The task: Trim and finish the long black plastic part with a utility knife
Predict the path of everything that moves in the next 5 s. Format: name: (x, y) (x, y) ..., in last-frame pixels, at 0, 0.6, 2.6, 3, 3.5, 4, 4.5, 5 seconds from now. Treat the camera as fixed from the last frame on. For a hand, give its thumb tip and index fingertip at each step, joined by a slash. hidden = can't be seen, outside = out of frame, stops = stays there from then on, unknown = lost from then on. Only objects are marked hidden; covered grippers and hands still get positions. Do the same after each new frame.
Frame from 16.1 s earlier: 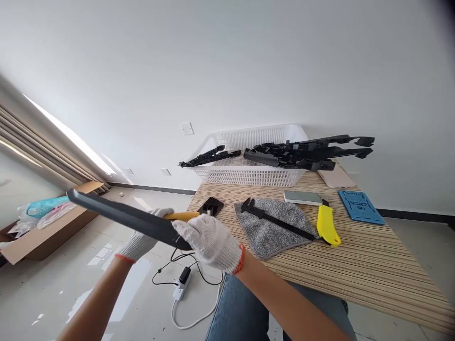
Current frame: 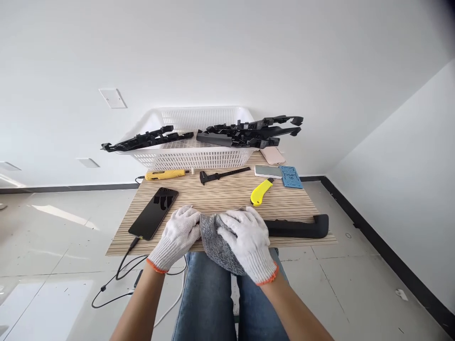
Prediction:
long black plastic part: (276, 228) (261, 228) (262, 229) (263, 230) (256, 235) (293, 233) (276, 229) (258, 227)
grey cloth: (219, 242) (310, 238) (318, 227) (315, 214) (295, 234) (237, 245) (214, 241) (318, 234)
left hand: (198, 221)/(200, 229) (205, 224)/(207, 228) (211, 241)/(207, 235) (208, 239)/(205, 234) (215, 242)/(203, 237) (215, 243)/(203, 237) (216, 248)/(199, 237) (207, 238)/(199, 235)
right hand: (221, 225)/(219, 218) (323, 218)/(320, 212) (315, 210)/(316, 205) (313, 197)/(320, 197) (301, 225)/(298, 216) (239, 237)/(222, 228) (207, 240)/(208, 216) (312, 221)/(349, 208)

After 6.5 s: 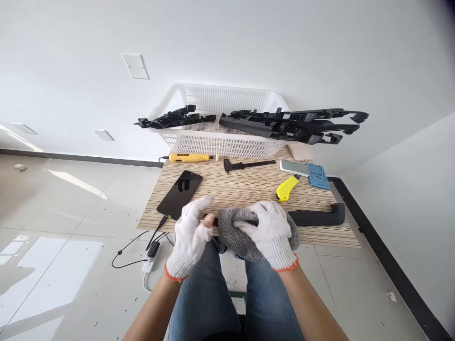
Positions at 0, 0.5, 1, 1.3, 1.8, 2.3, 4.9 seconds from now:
long black plastic part: (302, 218) (304, 224) (292, 223) (280, 217) (280, 223) (273, 226) hidden
grey cloth: (240, 233) (240, 237) (252, 229) (228, 217) (225, 218) (220, 219) (238, 227)
left hand: (210, 213)/(212, 199) (207, 216)/(208, 220) (229, 226)/(236, 211) (205, 212)/(209, 198) (210, 214)/(206, 206) (198, 217)/(207, 215) (212, 223)/(218, 226)
right hand: (234, 218)/(246, 214) (245, 222)/(253, 201) (281, 218)/(280, 210) (269, 219)/(281, 210) (267, 216)/(284, 223) (288, 211)/(293, 228) unknown

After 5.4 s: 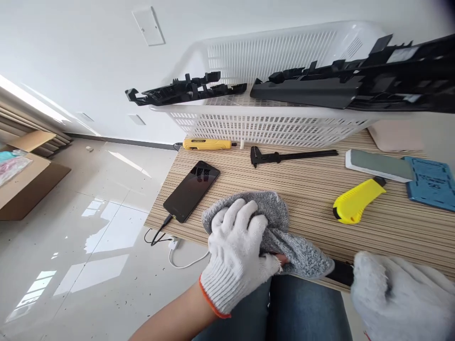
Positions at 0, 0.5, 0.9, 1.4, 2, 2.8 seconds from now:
long black plastic part: (341, 273) (347, 264) (344, 263) (344, 261) (340, 260) (346, 262)
grey cloth: (274, 232) (263, 221) (267, 238) (267, 238) (267, 238) (288, 252)
black smartphone: (191, 190) (191, 190) (193, 187) (191, 190) (181, 187) (181, 187)
left hand: (276, 250)/(266, 229) (321, 261)/(330, 226) (180, 194)/(162, 167) (183, 216)/(172, 195) (205, 225)/(190, 201) (270, 244)/(262, 241)
right hand: (364, 255)/(373, 290) (320, 244)/(341, 268) (313, 243)/(334, 256) (312, 241)/(335, 258) (311, 244)/(335, 259) (312, 240)/(342, 273)

